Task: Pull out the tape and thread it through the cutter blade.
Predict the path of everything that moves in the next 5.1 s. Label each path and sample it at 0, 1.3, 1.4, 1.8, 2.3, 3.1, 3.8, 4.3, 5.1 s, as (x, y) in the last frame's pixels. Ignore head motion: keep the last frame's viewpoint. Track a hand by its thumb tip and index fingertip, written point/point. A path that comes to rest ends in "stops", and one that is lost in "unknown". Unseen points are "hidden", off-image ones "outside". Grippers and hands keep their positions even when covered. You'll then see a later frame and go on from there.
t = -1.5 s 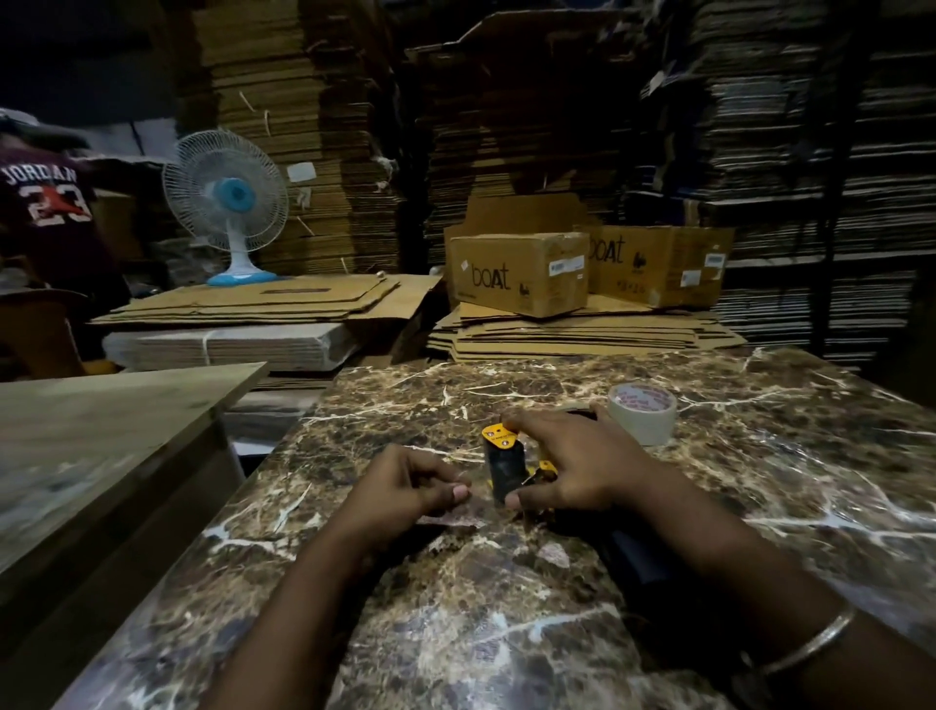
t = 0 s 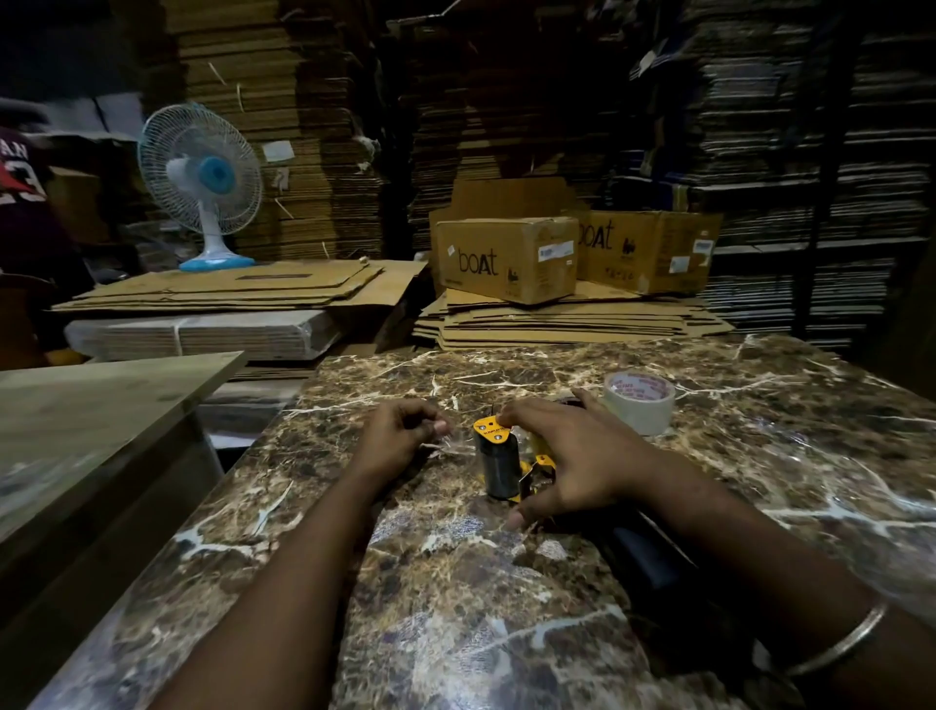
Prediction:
yellow and black tape dispenser with clear tape roll: (535, 468) (542, 474) (543, 474) (526, 448) (541, 417) (561, 442) (568, 449) (567, 444) (562, 456)
left hand: (441, 427)/(444, 429) (454, 427)/(454, 433) (458, 428)/(452, 438) (447, 441)/(434, 444) (447, 417)/(416, 445) (427, 424)/(400, 466) (444, 460)/(437, 475) (424, 453)/(426, 451) (458, 450)/(448, 462)
right hand: (506, 519)/(497, 413) (473, 465)/(491, 424) (477, 463)/(490, 423) (485, 435)/(489, 428) (458, 392)/(474, 418) (467, 440)/(476, 458) (469, 440)/(482, 461) (446, 432)/(471, 451) (585, 436)/(569, 535)

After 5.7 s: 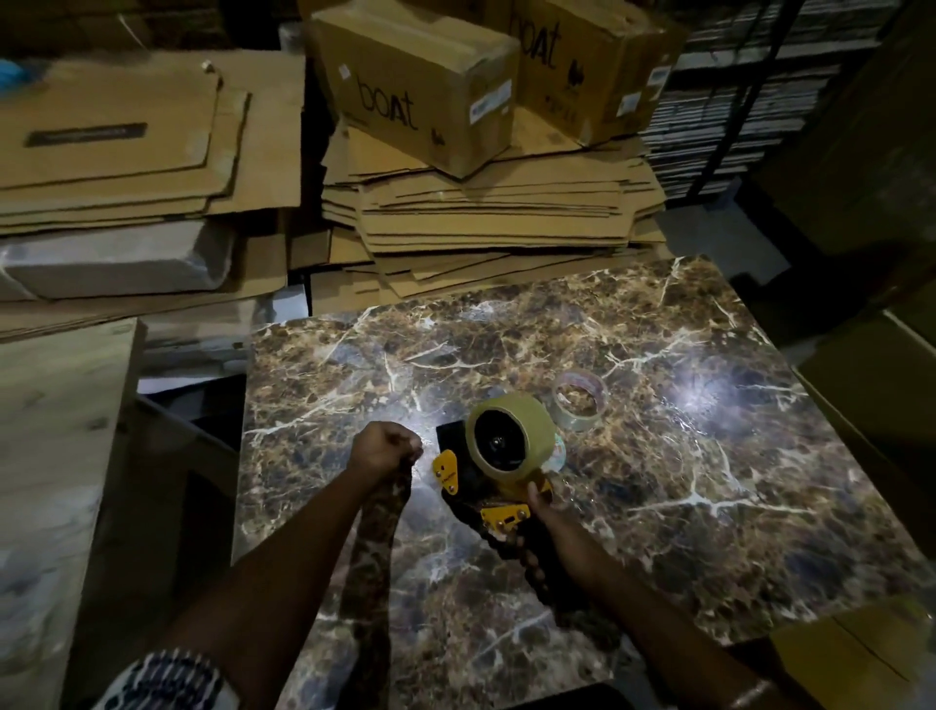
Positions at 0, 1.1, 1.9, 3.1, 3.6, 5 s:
yellow and black tape dispenser with clear tape roll: (497, 474) (429, 463) (443, 493) (417, 465) (469, 466) (629, 489)
left hand: (414, 452)/(417, 456) (387, 428)/(389, 424) (400, 455)/(403, 443) (393, 467)/(392, 452) (403, 462)/(405, 439) (469, 523)/(432, 505)
right hand: (527, 484)/(519, 549) (456, 455)/(452, 533) (473, 507)/(492, 537) (446, 467)/(471, 484) (500, 493)/(518, 480) (668, 483)/(646, 532)

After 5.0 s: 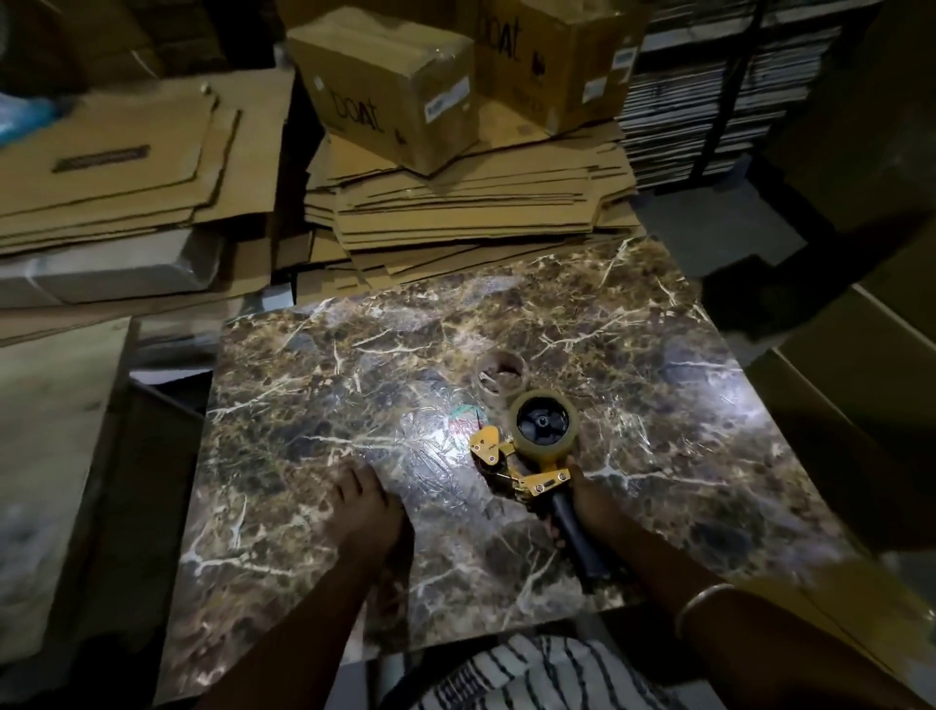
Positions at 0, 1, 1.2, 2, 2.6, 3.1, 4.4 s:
yellow and black tape dispenser with clear tape roll: (532, 460) (520, 454) stops
left hand: (388, 490)/(364, 476) (473, 489)/(477, 488) (464, 482)/(469, 480) (496, 509)/(481, 491) (481, 496)/(490, 484) (433, 476)/(450, 469) (451, 439)/(451, 444)
right hand: (572, 454)/(543, 498) (512, 496)/(523, 476) (508, 493)/(517, 477) (508, 493)/(518, 472) (509, 493)/(517, 471) (513, 503)/(518, 478) (506, 495)/(518, 470)

